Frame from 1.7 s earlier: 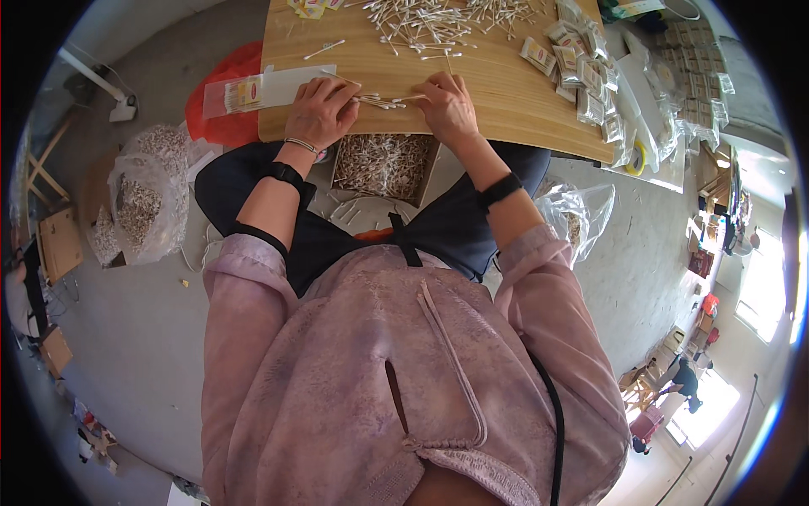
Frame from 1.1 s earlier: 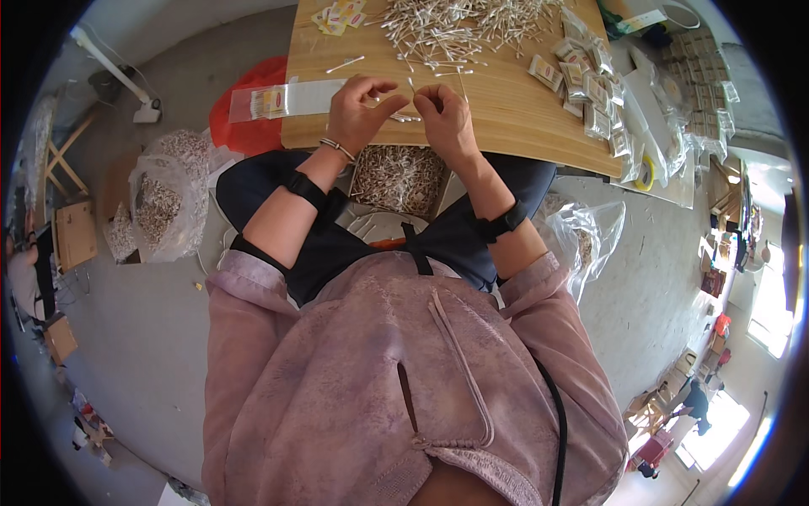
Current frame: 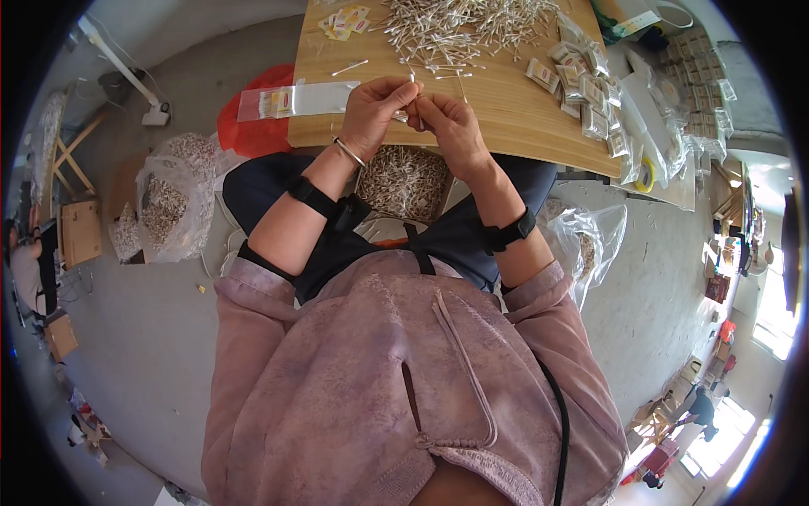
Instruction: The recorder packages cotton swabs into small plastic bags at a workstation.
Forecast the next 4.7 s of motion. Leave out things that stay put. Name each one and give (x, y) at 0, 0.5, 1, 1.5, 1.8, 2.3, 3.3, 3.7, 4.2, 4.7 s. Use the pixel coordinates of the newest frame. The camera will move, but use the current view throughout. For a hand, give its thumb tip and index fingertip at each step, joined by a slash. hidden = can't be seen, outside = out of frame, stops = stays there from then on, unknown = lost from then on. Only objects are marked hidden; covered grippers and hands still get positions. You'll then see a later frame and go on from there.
wooden cotton swab: (415, 86) (430, 82) (427, 88) (430, 94) (417, 99) (415, 86) hidden hidden hidden hidden
wooden cotton swab: hidden hidden hidden hidden hidden hidden (378, 107) (377, 103) (367, 83) (375, 83)
left hand: (408, 89)/(418, 91) (427, 111)/(425, 107) (422, 111)/(426, 117) (408, 104)/(426, 114) (408, 121)/(416, 126) (392, 146)/(385, 130) (384, 132)/(364, 91) (383, 131)/(361, 88) (376, 95)/(372, 94) (392, 106)/(392, 113)
right hand: (419, 99)/(406, 112) (426, 89)/(418, 92) (424, 94)/(420, 97) (435, 88)/(425, 97) (420, 103)/(411, 112) (419, 102)/(415, 106) (392, 108)/(392, 106) (390, 112)/(391, 108) (379, 101)/(381, 94) (387, 84)/(385, 90)

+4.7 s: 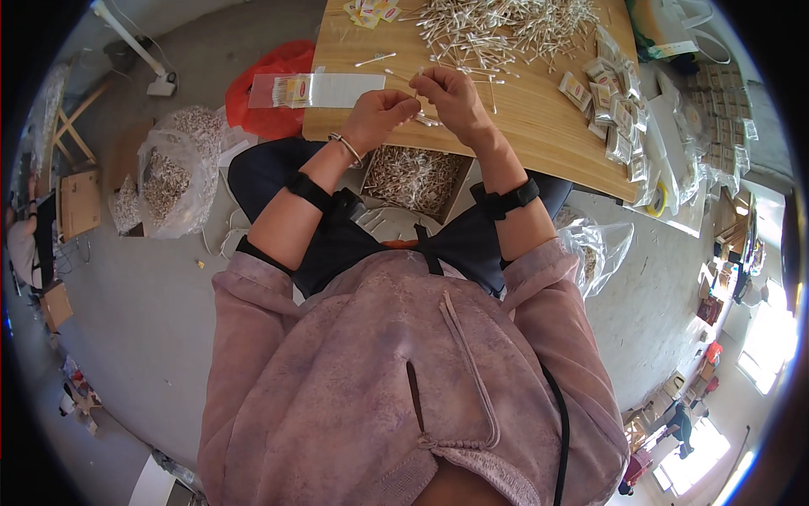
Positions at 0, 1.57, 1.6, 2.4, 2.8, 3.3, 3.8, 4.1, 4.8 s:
small bunch of cotton swabs: (426, 119) (426, 119) (426, 119) (385, 98) (393, 103) (402, 110) (408, 112) stops
left hand: (417, 105)/(415, 110) (391, 120)/(376, 87) (391, 122)/(376, 84) (397, 125)/(376, 80) unknown
right hand: (414, 81)/(411, 86) (418, 102)/(424, 102) (417, 99)/(423, 96) (395, 97)/(387, 83) (437, 83)/(441, 74) (419, 89)/(421, 85) (472, 139)/(470, 135) (442, 108)/(439, 101) (425, 85)/(427, 81)

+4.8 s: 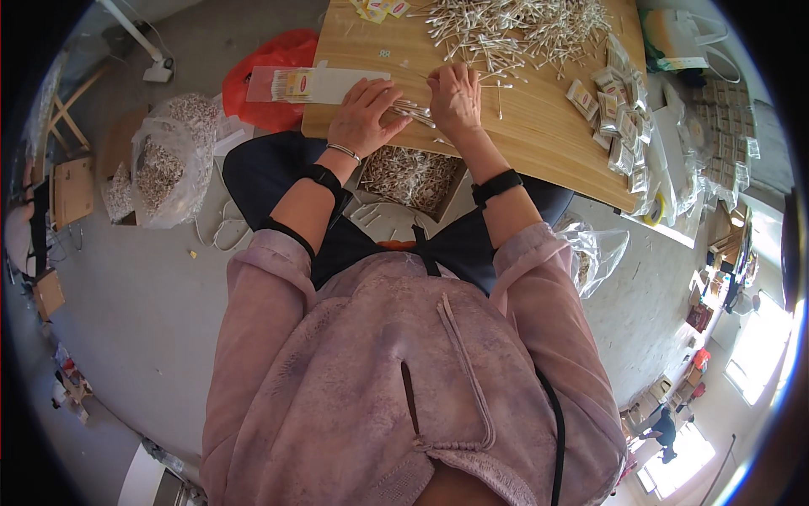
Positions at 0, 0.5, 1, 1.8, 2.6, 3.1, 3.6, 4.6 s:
small bunch of cotton swabs: (411, 111) (427, 119) stops
wooden cotton swab: hidden (420, 73) (444, 80) (452, 78) (450, 90) (453, 84) (451, 84) (447, 89)
left hand: (404, 118)/(399, 95) (424, 69)/(420, 60) (434, 82)/(439, 85) (461, 85)/(451, 81) (448, 80)/(454, 79) (448, 87)/(458, 83) (447, 88)/(455, 82) (439, 92)/(446, 85)
right hand: (429, 83)/(431, 79) (426, 91)/(426, 92) (450, 95)/(437, 101) (456, 97)/(448, 100) (454, 101)/(449, 104) (462, 102)/(449, 105) (459, 102)/(447, 109) (454, 107)/(448, 110)

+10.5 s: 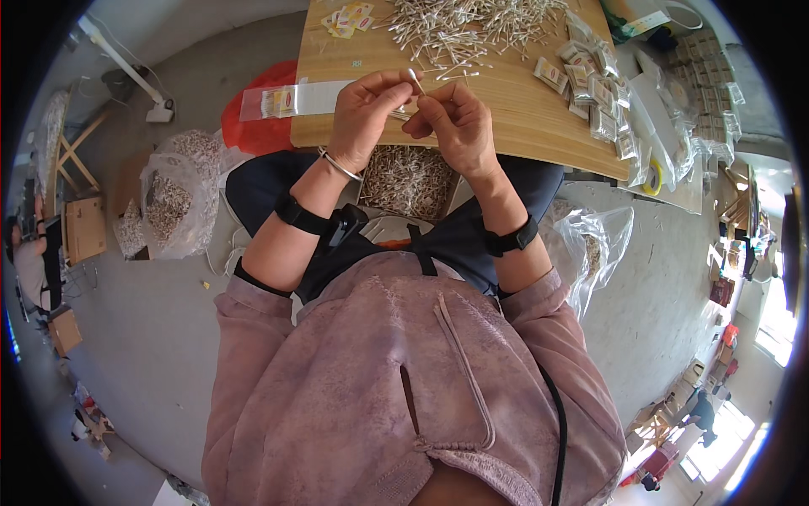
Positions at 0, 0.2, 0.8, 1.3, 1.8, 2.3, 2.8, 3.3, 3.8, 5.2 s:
small bunch of cotton swabs: (402, 115) (402, 115) (402, 115) (402, 115) (402, 115) (387, 105) (391, 105) (389, 106) stops
wooden cotton swab: (417, 83) (413, 88) (416, 96) (452, 105) hidden hidden hidden hidden hidden hidden
left hand: (406, 91)/(415, 82) (411, 88)/(417, 83) (407, 85)/(418, 81) (403, 144)/(400, 136) (386, 129)/(372, 91) (396, 128)/(388, 98) (395, 130)/(389, 110) stops
right hand: (423, 101)/(423, 107) (422, 105)/(418, 113) (425, 104)/(413, 116) (457, 116)/(454, 124) (404, 100)/(410, 90) (429, 162)/(429, 152) (448, 91)/(449, 85) (422, 100)/(421, 94) (417, 98)/(417, 93) (412, 114)/(402, 98)

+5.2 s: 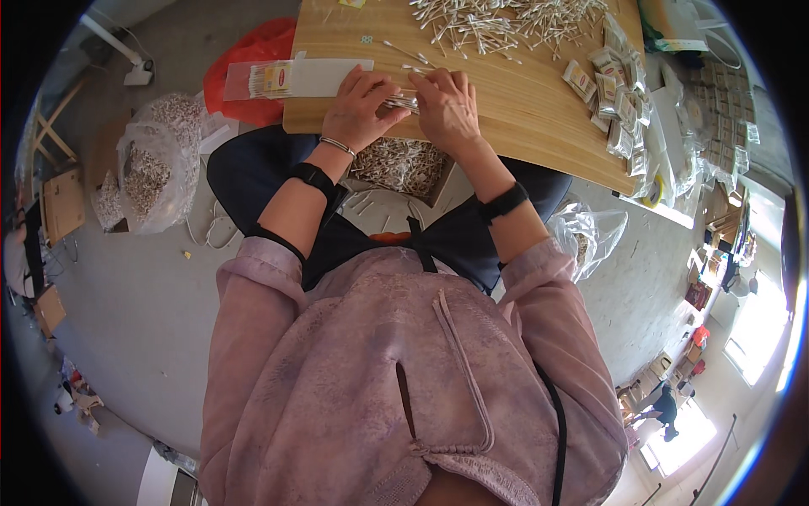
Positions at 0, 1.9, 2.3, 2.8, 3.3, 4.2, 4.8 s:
wooden cotton swab: hidden hidden hidden hidden hidden (417, 76) (436, 57)
right hand: (422, 97)/(413, 78) (425, 133)/(430, 131) (395, 71)/(401, 64) (423, 158)/(432, 158) (462, 108)/(465, 103) (432, 85)/(436, 79) (448, 75)/(448, 71)

